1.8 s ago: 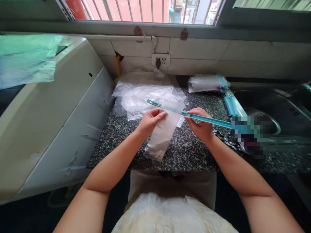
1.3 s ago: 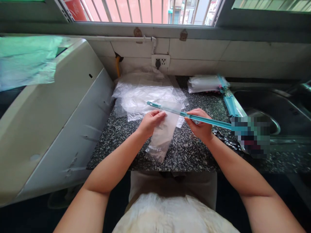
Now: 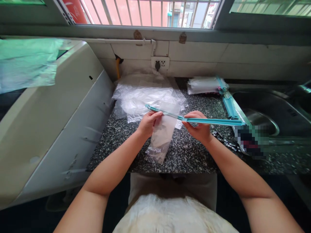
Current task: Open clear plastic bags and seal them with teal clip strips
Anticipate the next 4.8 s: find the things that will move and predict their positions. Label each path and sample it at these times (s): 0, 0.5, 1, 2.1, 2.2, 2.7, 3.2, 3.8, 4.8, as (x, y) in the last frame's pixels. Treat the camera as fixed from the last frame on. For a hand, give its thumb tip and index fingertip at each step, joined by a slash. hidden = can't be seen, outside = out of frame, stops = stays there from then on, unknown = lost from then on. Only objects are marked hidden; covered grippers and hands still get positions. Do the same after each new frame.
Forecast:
teal clip strip: (175, 116) (175, 116) (175, 116) (173, 115) (171, 116) (171, 114) (167, 113) stops
left hand: (163, 113)/(160, 115) (163, 113)/(160, 115) (163, 113)/(160, 116) (163, 114)/(159, 116) (163, 115)/(160, 117) (164, 115)/(161, 116) (165, 116)/(162, 115) (166, 116)/(164, 117) (169, 117)/(166, 117)
right hand: (182, 121)/(183, 119) (185, 120)/(184, 118) (184, 119)/(184, 118) (185, 119)/(184, 117) (185, 119)/(184, 117) (184, 119)/(182, 116) (183, 120)/(181, 116) (182, 120)/(180, 117) (179, 121)/(177, 118)

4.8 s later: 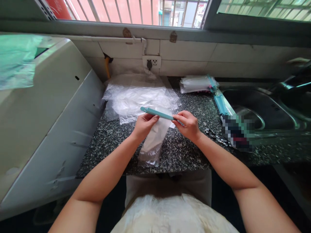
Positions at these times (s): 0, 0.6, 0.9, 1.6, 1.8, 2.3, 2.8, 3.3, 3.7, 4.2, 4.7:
teal clip strip: (158, 113) (158, 113) (158, 113) (158, 115) (158, 115) (158, 116) (159, 117) (160, 115) (160, 116) (164, 122) (166, 125)
left hand: (162, 117)/(159, 117) (162, 117)/(159, 117) (161, 118)/(159, 117) (158, 112)/(156, 119) (157, 112)/(156, 119) (157, 113)/(155, 118) (161, 116)/(158, 121) (157, 112)/(154, 119) (155, 111)/(153, 116) (160, 115)/(158, 120) (164, 119)/(159, 124)
right hand: (173, 120)/(171, 117) (173, 121)/(170, 118) (172, 120)/(171, 118) (171, 121)/(171, 119) (172, 121)/(170, 120) (170, 121)/(170, 120) (169, 125)/(172, 127) (170, 123)/(172, 125) (169, 124)/(172, 126) (169, 126)/(170, 124) (167, 127)/(167, 121)

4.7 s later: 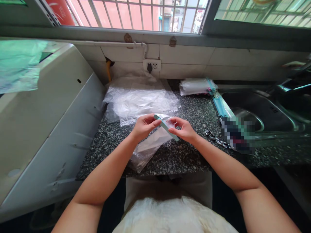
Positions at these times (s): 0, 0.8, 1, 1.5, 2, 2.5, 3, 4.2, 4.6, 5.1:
teal clip strip: (166, 127) (165, 127) (165, 127) (165, 126) (165, 122) (173, 114) (178, 109) (195, 103) (190, 105) (179, 111)
folded clear plastic bag: (152, 142) (150, 143) (151, 143) (153, 143) (158, 144) (165, 134) (169, 130) (179, 120) (175, 124) (170, 131)
left hand: (164, 121)/(159, 125) (163, 121)/(159, 125) (164, 121)/(159, 125) (164, 120)/(158, 125) (163, 118)/(157, 125) (169, 128)/(165, 132) (170, 129)/(165, 132) (167, 132)/(160, 135) (166, 129)/(162, 133) (168, 128)/(165, 129)
right hand: (167, 129)/(167, 123) (166, 130)/(173, 133) (167, 130)/(173, 133) (167, 129)/(173, 132) (170, 125)/(174, 127) (177, 118)/(181, 120) (183, 113)/(185, 116) (197, 103)/(198, 106) (193, 108)/(194, 110) (184, 114)/(186, 117)

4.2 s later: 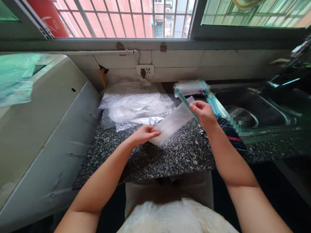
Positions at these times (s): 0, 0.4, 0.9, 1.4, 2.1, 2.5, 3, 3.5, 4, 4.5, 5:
teal clip strip: (187, 104) (181, 107) (172, 113) (164, 118) (157, 121) (152, 112) (148, 108) (142, 105) (133, 99) (136, 101) (158, 117)
folded clear plastic bag: (173, 122) (169, 126) (164, 133) (159, 137) (155, 137) (155, 132) (155, 127) (152, 122) (147, 117) (149, 117) (158, 128)
left hand: (162, 134)/(156, 137) (161, 131)/(158, 136) (162, 130)/(160, 131) (163, 130)/(160, 131) (151, 119)/(147, 122) (140, 112)/(136, 119) (135, 109)/(132, 116) (129, 105)/(127, 113) (118, 101)/(117, 110) (123, 104)/(121, 112) (146, 117)/(144, 118)
right hand: (188, 104)/(190, 108) (184, 110)/(186, 112) (176, 116)/(179, 118) (169, 121)/(173, 124) (170, 123)/(168, 119) (162, 125)/(164, 127) (159, 129)/(163, 132) (160, 129)/(162, 133) (161, 130)/(162, 134) (161, 131)/(162, 133) (172, 119)/(172, 116)

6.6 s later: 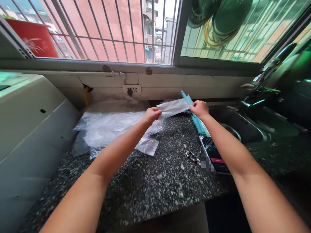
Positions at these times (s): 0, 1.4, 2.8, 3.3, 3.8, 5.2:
wide clear plastic bag: (142, 144) (142, 144) (143, 144) (145, 153) (144, 162) (140, 163)
left hand: (163, 111)/(161, 113) (148, 102)/(149, 102) (145, 135)/(146, 137) (149, 142)/(150, 144) (145, 146)/(143, 152) (75, 172)/(74, 176)
right hand: (191, 105)/(191, 106) (192, 104)/(194, 104) (154, 135)/(154, 138) (148, 142)/(151, 142) (147, 145)/(150, 145) (196, 139)/(197, 138)

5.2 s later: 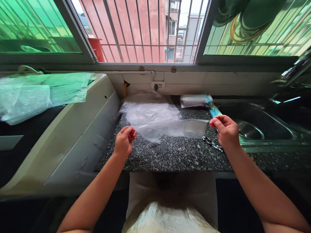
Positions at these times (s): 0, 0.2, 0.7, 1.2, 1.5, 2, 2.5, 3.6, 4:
wide clear plastic bag: (170, 129) (166, 133) (165, 131) (178, 126) (178, 125) (180, 132) (188, 132) (200, 127) (199, 130)
left hand: (133, 128)/(132, 131) (133, 127)/(131, 130) (131, 123)/(130, 126) (136, 118)/(137, 120) (138, 115)/(138, 119) (147, 121)/(143, 122) (162, 114)/(163, 114) (173, 117)/(172, 115) (166, 122)/(165, 124)
right hand: (212, 119)/(213, 119) (202, 132)/(205, 123) (200, 132)/(198, 135) (216, 119)/(214, 121) (219, 112)/(216, 117) (213, 112)/(213, 117) (215, 111)/(215, 115) (217, 105)/(216, 109) (219, 103)/(220, 107)

